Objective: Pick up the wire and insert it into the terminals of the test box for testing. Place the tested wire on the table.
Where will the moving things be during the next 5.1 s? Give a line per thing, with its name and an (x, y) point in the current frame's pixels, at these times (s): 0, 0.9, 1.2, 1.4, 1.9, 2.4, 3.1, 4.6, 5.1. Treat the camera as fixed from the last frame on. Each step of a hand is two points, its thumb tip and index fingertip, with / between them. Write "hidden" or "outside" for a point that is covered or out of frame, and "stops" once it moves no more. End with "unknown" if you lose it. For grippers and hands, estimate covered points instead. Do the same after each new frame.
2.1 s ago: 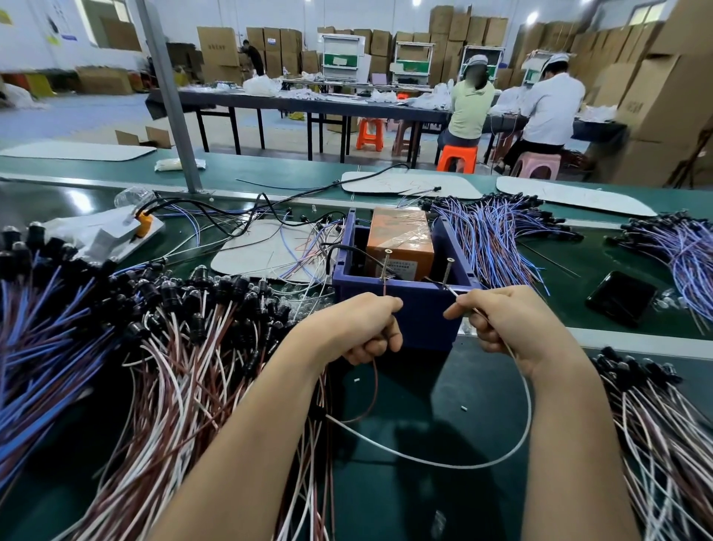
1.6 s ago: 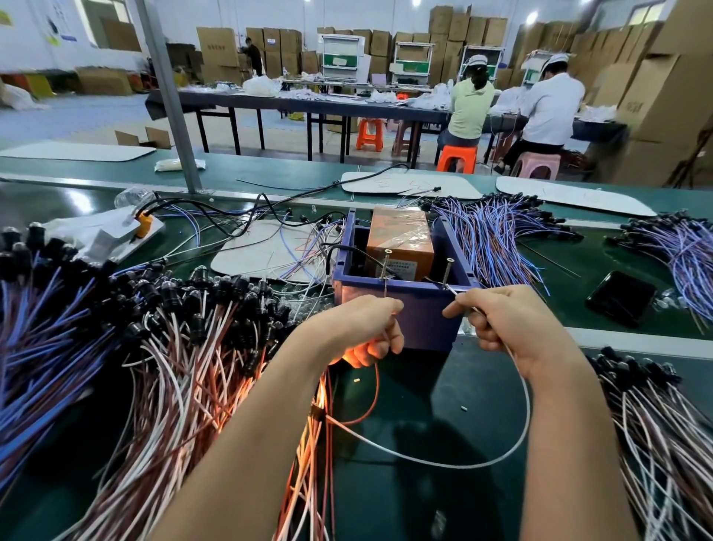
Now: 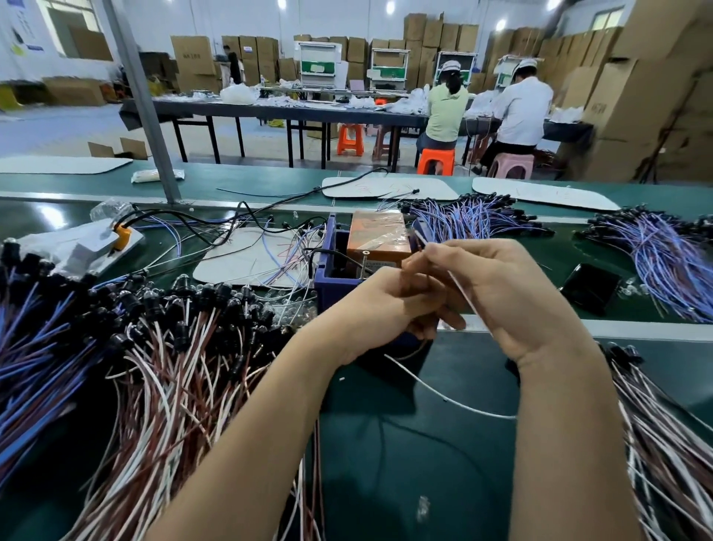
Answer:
white and brown wire with black lamp socket: (435, 393) (641, 484) (704, 540) (704, 540) (704, 540) (704, 540) hidden hidden hidden
white and brown wire with black lamp socket: hidden hidden hidden hidden hidden (344, 429) (455, 296) (428, 291) (431, 315)
left hand: (441, 293)/(459, 305) (560, 368)/(589, 363) (459, 337)/(486, 325) (338, 332)/(334, 317) (313, 348)/(305, 331) (367, 344)/(365, 329) (444, 255)/(465, 256) (331, 226)/(361, 232) (264, 228)/(281, 224)

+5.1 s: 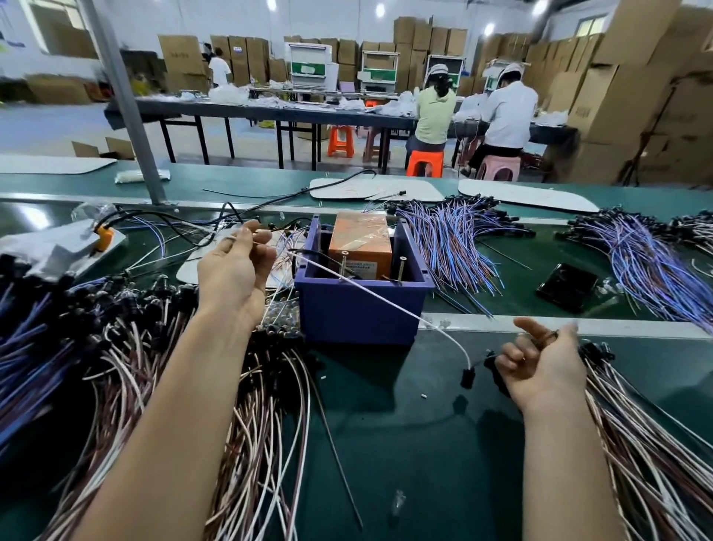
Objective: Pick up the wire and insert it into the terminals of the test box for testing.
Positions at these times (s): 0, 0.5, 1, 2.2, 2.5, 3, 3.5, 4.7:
white and brown wire with black lamp socket: (410, 313) (412, 468) (410, 487) (405, 474) stops
left hand: (245, 228)/(261, 224) (350, 303)/(367, 321) (348, 303)/(355, 325) (344, 291)/(350, 324) stops
right hand: (564, 319)/(517, 320) (436, 283)/(429, 330) (442, 308)/(419, 312) (423, 299)/(416, 307) (428, 300)/(419, 307) (416, 305)/(409, 311) (418, 307)/(412, 315) (422, 298)/(413, 304)

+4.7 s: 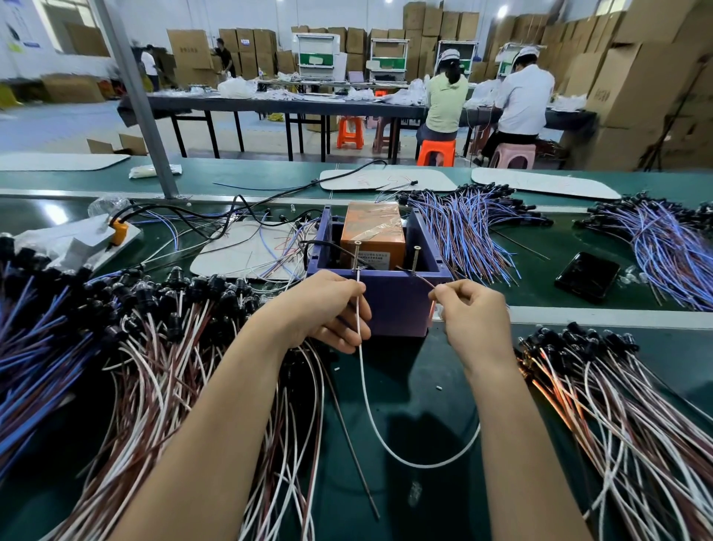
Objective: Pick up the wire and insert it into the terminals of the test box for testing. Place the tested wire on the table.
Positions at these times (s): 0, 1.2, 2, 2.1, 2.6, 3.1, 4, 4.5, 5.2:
white and brown wire with black lamp socket: (421, 466) (404, 458) (452, 450) (499, 452) (592, 519) hidden hidden hidden hidden
white and brown wire with black lamp socket: hidden hidden hidden hidden hidden hidden (371, 375) (406, 330) (436, 310)
left hand: (360, 283)/(366, 316) (380, 293)/(379, 331) (364, 250)/(422, 317) (383, 256)/(420, 313) (310, 320)/(307, 309) (295, 322)/(301, 315) (355, 297)/(368, 293) (409, 293)/(444, 264) (430, 266)/(428, 262)
right hand: (437, 288)/(428, 294) (429, 278)/(423, 326) (512, 345)/(499, 327) (588, 313)/(567, 284) (474, 340)/(461, 324) (310, 380)/(324, 360) (365, 311)/(364, 314) (492, 253)/(491, 258) (437, 314)/(438, 321)

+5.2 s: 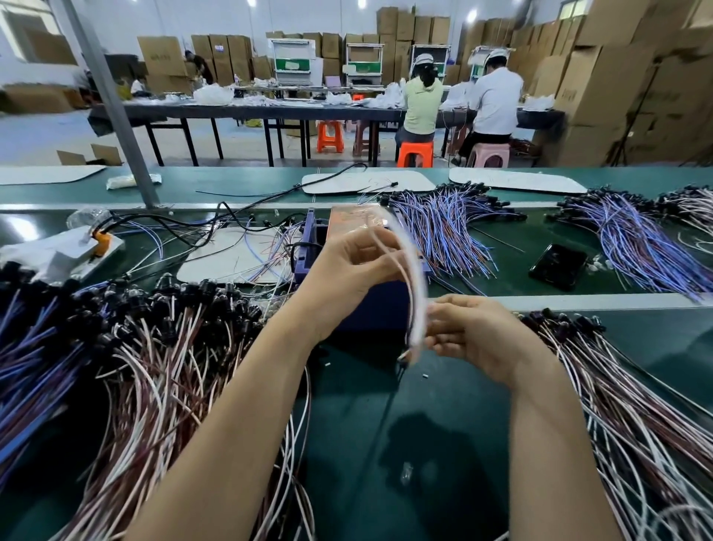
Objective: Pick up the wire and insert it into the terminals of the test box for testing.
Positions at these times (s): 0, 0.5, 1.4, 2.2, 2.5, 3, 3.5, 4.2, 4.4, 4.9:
white and brown wire with black lamp socket: (418, 301) (415, 362) (399, 300) (419, 314) (414, 375) (412, 399) (409, 410) (407, 422) stops
left hand: (409, 260)/(408, 256) (401, 251)/(403, 254) (322, 194)/(326, 197) (243, 236)/(247, 233) (313, 251)/(329, 260) (347, 277)/(358, 293) (340, 281)/(352, 294) stops
right hand: (420, 305)/(421, 312) (397, 265)/(396, 233) (393, 326)/(391, 330) unknown

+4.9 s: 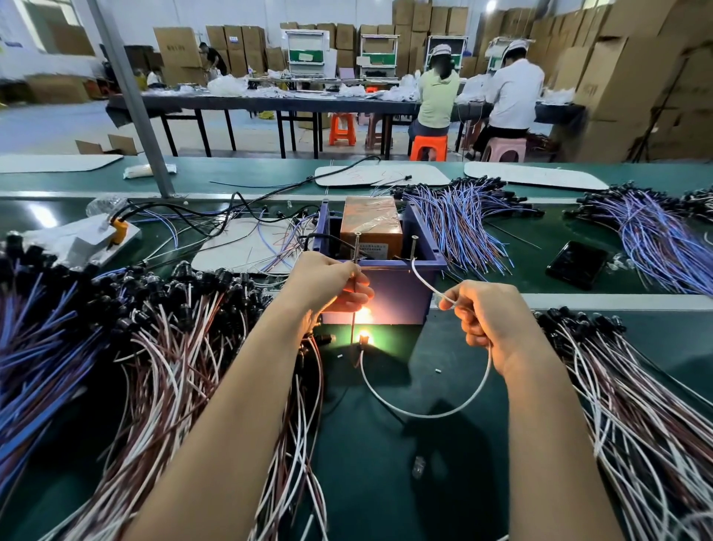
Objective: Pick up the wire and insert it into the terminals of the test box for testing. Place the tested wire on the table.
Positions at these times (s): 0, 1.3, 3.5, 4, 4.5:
white and brown wire with black lamp socket: (421, 416) (425, 479) hidden hidden hidden
left hand: (354, 273)/(364, 285) (357, 356)/(358, 346) (473, 367)/(473, 377) (316, 324)/(327, 314) (369, 273)/(372, 266)
right hand: (461, 309)/(442, 309) (390, 355)/(384, 355) (619, 286)/(582, 289) (512, 249)/(489, 244) (469, 242)/(427, 249)

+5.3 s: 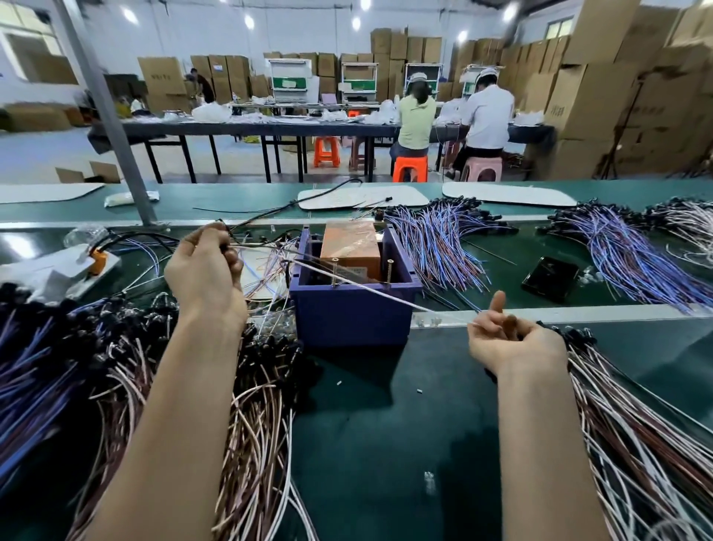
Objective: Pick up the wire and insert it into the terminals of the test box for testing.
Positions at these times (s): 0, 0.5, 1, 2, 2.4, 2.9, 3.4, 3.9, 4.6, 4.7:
white and brown wire with black lamp socket: (362, 287) (371, 358) (377, 392) (361, 408) (355, 405) (353, 408) (352, 408) (353, 408) (351, 403) (352, 410)
left hand: (227, 237)/(223, 228) (289, 279)/(297, 270) (356, 355)/(352, 349) (328, 304)/(330, 318) (327, 313)/(331, 327) (327, 314)/(331, 328) (329, 314)/(331, 328) (329, 312)/(333, 326) (361, 324)/(363, 336) (391, 348)/(394, 364)
right hand: (495, 319)/(509, 314) (483, 285)/(500, 287) (462, 291)/(437, 278) (436, 308)/(433, 298) (423, 305)/(411, 288) (410, 318)/(394, 293) (410, 319)/(393, 293) (411, 317)/(396, 290) (423, 303)/(423, 288) (444, 295)/(441, 290)

